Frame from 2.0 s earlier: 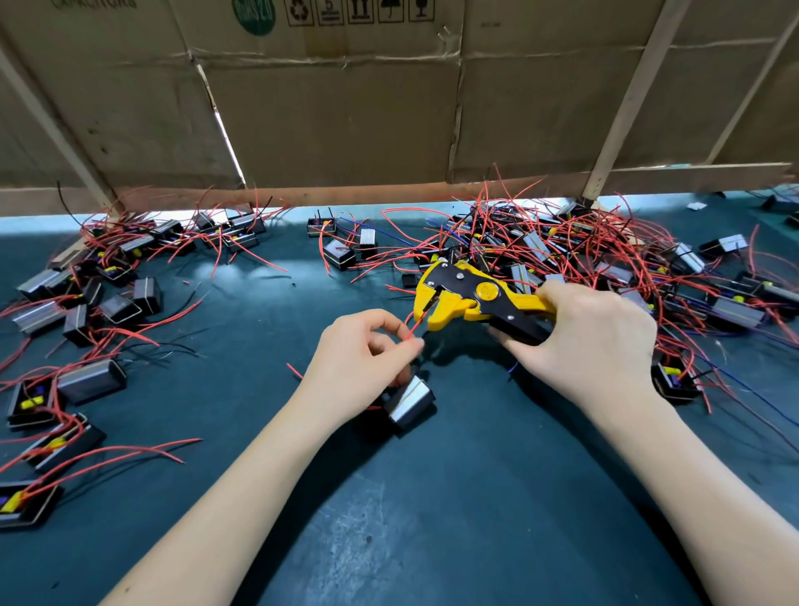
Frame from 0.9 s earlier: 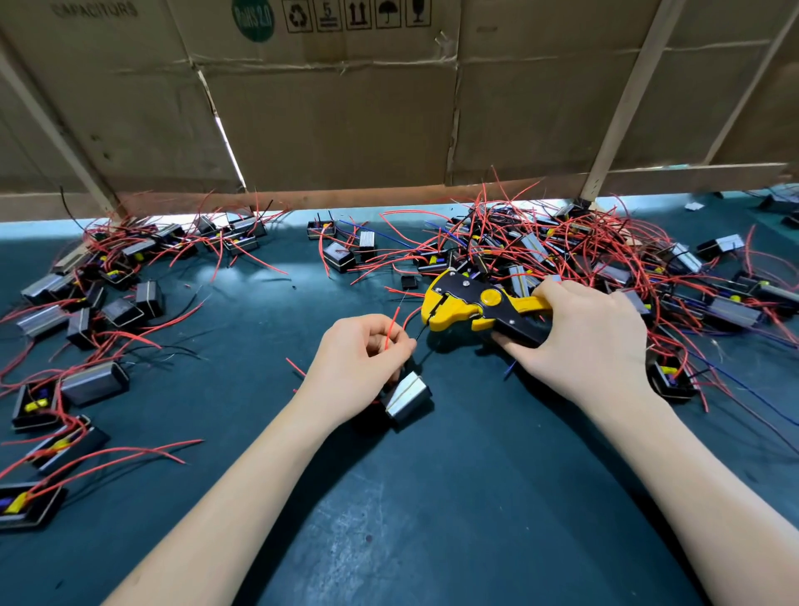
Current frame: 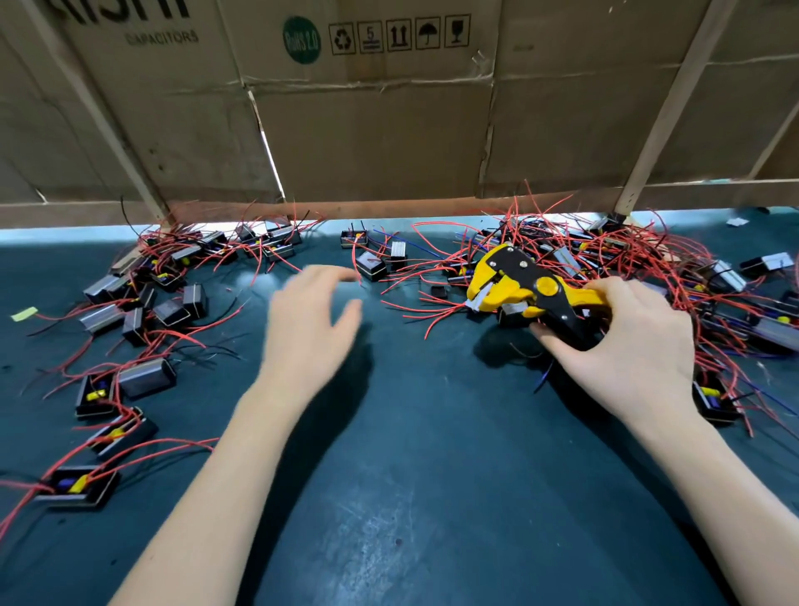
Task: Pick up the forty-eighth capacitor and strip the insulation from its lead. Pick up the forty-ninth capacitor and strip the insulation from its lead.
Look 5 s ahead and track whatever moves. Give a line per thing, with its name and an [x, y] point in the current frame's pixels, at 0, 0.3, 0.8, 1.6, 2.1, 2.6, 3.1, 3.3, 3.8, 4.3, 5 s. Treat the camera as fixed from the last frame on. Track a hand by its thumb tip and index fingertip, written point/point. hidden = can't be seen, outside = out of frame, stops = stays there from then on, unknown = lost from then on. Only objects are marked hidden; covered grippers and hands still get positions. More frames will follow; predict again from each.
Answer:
yellow and black wire stripper: [537, 291] [538, 290] [537, 291] [536, 293] [534, 293] [535, 294] [534, 295] [534, 296] [532, 299] [530, 301] [508, 315]
black capacitor with red leads: [171, 314] hidden hidden [455, 407] [442, 444] [468, 489] [477, 469] [467, 407] [465, 390] [449, 375] [448, 377]
left hand: [331, 308]/[335, 275] [191, 342]/[199, 320] [225, 321]/[232, 312] [402, 294]/[403, 292] [420, 334]/[415, 298] [466, 448]/[470, 414] [485, 490]/[477, 450] [475, 425]/[470, 392] [477, 378]/[481, 373] [449, 352]/[450, 357] [444, 348]/[446, 357]
right hand: [536, 326]/[585, 302] [538, 325]/[584, 300] [538, 324]/[585, 299] [538, 324]/[585, 300] [536, 326]/[583, 301] [536, 326]/[582, 302] [536, 327]/[581, 305] [538, 327]/[583, 305] [535, 330]/[583, 307] [536, 332]/[584, 308] [521, 344]/[566, 313]

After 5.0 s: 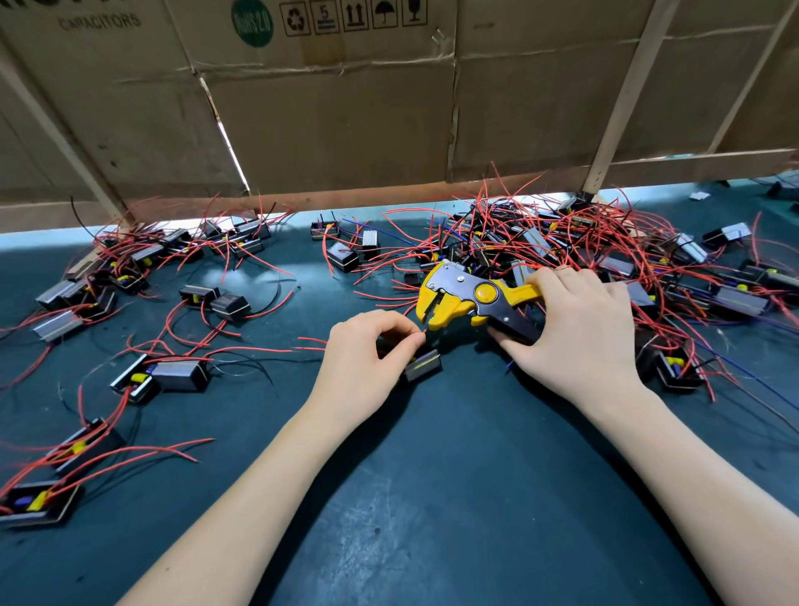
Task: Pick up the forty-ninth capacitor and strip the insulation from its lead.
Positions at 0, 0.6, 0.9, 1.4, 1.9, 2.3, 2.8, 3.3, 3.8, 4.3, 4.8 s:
yellow and black wire stripper: [479, 299] [475, 301] [477, 298] [492, 296] [492, 299] [491, 302] [488, 300] [504, 281] stops
black capacitor with red leads: [422, 364] [422, 363] [422, 362] [424, 363] [425, 362] [424, 362] [425, 362] [436, 383] [454, 323] stops
black capacitor with red leads: [180, 376] [180, 376] [180, 376] [180, 376] [180, 376] [180, 376] [180, 376] [180, 376] [213, 359] [246, 342] [274, 327]
left hand: [416, 335]/[418, 344] [413, 333]/[416, 344] [415, 333]/[417, 343] [420, 342]/[415, 349] [413, 342]/[413, 354] [411, 343]/[411, 354] [413, 343]/[411, 355] [433, 374]/[425, 375] [266, 317]/[233, 318] [242, 347]/[248, 339] [297, 336]/[273, 324]
right hand: [493, 326]/[536, 293] [488, 327]/[532, 305] [495, 325]/[543, 315] [506, 326]/[550, 292] [506, 329]/[548, 296] [509, 333]/[547, 296] [506, 328]/[548, 314] [512, 313]/[557, 286] [514, 312]/[558, 284] [511, 315]/[554, 287] [514, 319]/[553, 286]

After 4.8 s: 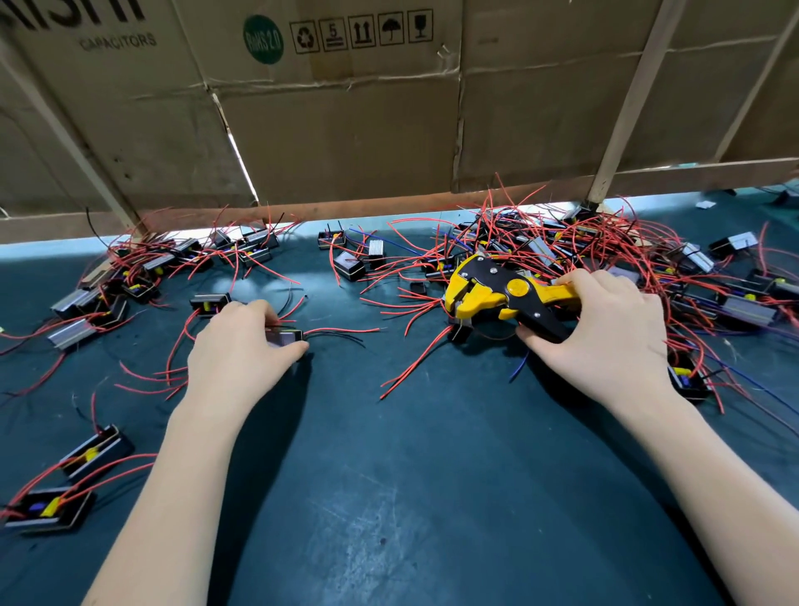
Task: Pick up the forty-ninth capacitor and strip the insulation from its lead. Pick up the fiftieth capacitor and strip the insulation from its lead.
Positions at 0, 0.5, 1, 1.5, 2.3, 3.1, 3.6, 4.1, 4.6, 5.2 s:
black capacitor with red leads: [282, 336] [362, 318] [399, 346] [392, 360] [409, 387] [402, 394] [392, 392] [394, 418] [396, 411] [388, 415]
left hand: [305, 344]/[281, 332] [401, 329]/[395, 304] [388, 325]/[441, 311] [410, 376]/[398, 350] [400, 407]/[434, 367] [402, 357]/[402, 331] [401, 389]/[397, 379] [436, 395]/[429, 398] [432, 363]/[424, 385] [431, 355]/[427, 369]

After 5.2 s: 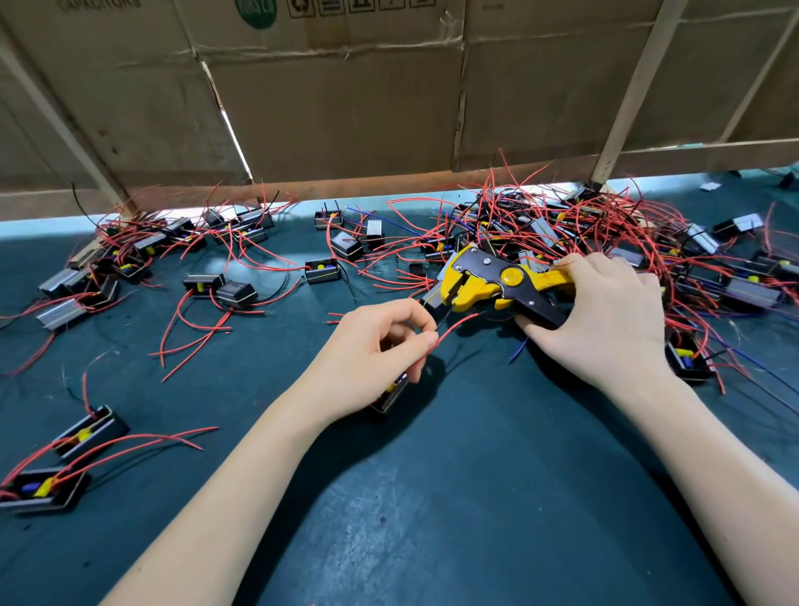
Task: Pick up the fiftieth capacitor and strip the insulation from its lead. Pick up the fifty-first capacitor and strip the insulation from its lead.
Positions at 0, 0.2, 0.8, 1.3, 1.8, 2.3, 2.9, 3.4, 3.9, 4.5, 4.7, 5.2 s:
black capacitor with red leads: [390, 394] [385, 393] [384, 392] [383, 397] [376, 393] [373, 397] [464, 317] stops
black capacitor with red leads: [236, 295] [236, 295] [236, 295] [236, 295] [236, 295] [236, 295] [236, 295] [239, 296] [257, 293] [273, 290] [327, 321] [366, 360]
left hand: [432, 336]/[427, 350] [422, 332]/[419, 343] [415, 331]/[415, 342] [419, 334]/[416, 350] [419, 322]/[418, 340] [422, 326]/[421, 346] [397, 311]/[397, 263] [248, 311]/[224, 283] [264, 283]/[253, 298] [247, 271]/[260, 292] [316, 295]/[326, 317] [362, 326]/[363, 342]
right hand: [518, 317]/[558, 277] [514, 313]/[553, 280] [511, 308]/[550, 287] [517, 307]/[560, 302] [517, 317]/[558, 280] [514, 311]/[553, 297] [521, 305]/[564, 279] stops

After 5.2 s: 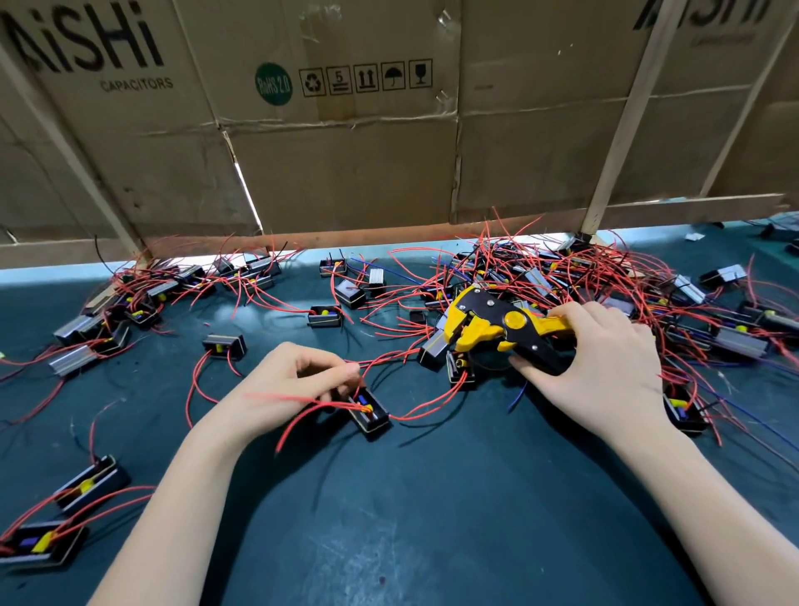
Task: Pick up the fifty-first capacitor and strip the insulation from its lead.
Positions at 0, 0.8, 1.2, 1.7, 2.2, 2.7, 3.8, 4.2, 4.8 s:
yellow and black wire stripper: [507, 325] [508, 324] [510, 320] [510, 321] [493, 331] [489, 334] [516, 314] [505, 323] [503, 323]
black capacitor with red leads: [367, 411] [401, 446] [415, 437] [400, 459] [413, 460] [413, 462] [419, 430] [421, 428] [425, 433]
left hand: [363, 374]/[364, 391] [398, 398]/[394, 397] [404, 385]/[402, 392] [415, 377]/[410, 389] [412, 374]/[412, 387] [417, 376]/[416, 389] [412, 380]/[409, 389] [404, 375]/[405, 387] [409, 380]/[408, 392]
right hand: [515, 358]/[555, 329] [514, 357]/[553, 327] [517, 353]/[555, 324] [515, 355]/[557, 324] [504, 356]/[546, 327] [500, 364]/[538, 345] [520, 345]/[563, 320] [513, 352]/[554, 326] [514, 348]/[557, 337]

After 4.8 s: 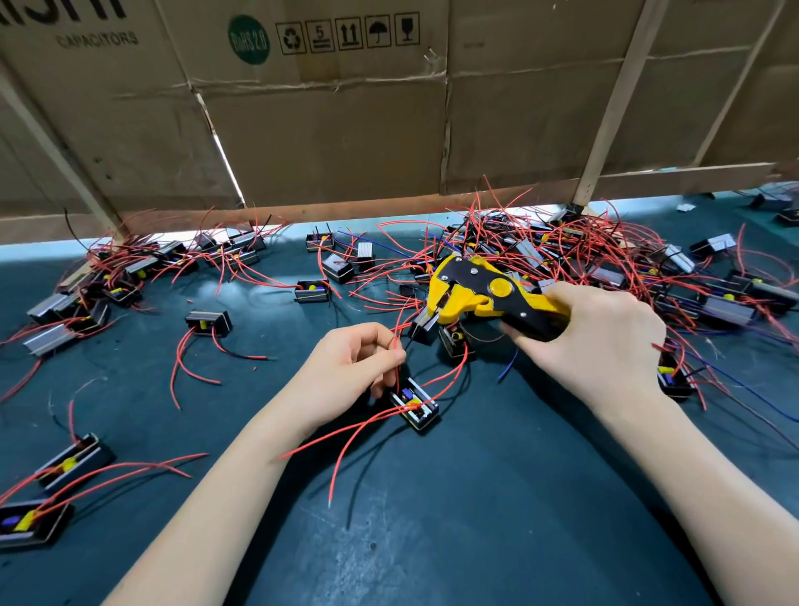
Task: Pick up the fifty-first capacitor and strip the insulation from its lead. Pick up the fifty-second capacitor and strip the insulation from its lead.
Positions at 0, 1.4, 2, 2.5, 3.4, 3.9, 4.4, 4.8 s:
black capacitor with red leads: [415, 405] [413, 346] stops
black capacitor with red leads: [208, 322] [217, 326] [250, 329] [283, 333] [317, 330] [384, 361] [387, 416] [369, 418]
left hand: [398, 352]/[397, 364] [196, 348]/[219, 304] [231, 307]/[255, 299] [243, 341]/[295, 286] [303, 325]/[319, 319] [376, 355]/[395, 347] [402, 352]/[399, 384] [401, 346]/[389, 387]
right hand: [504, 319]/[547, 307] [508, 320]/[548, 291] stops

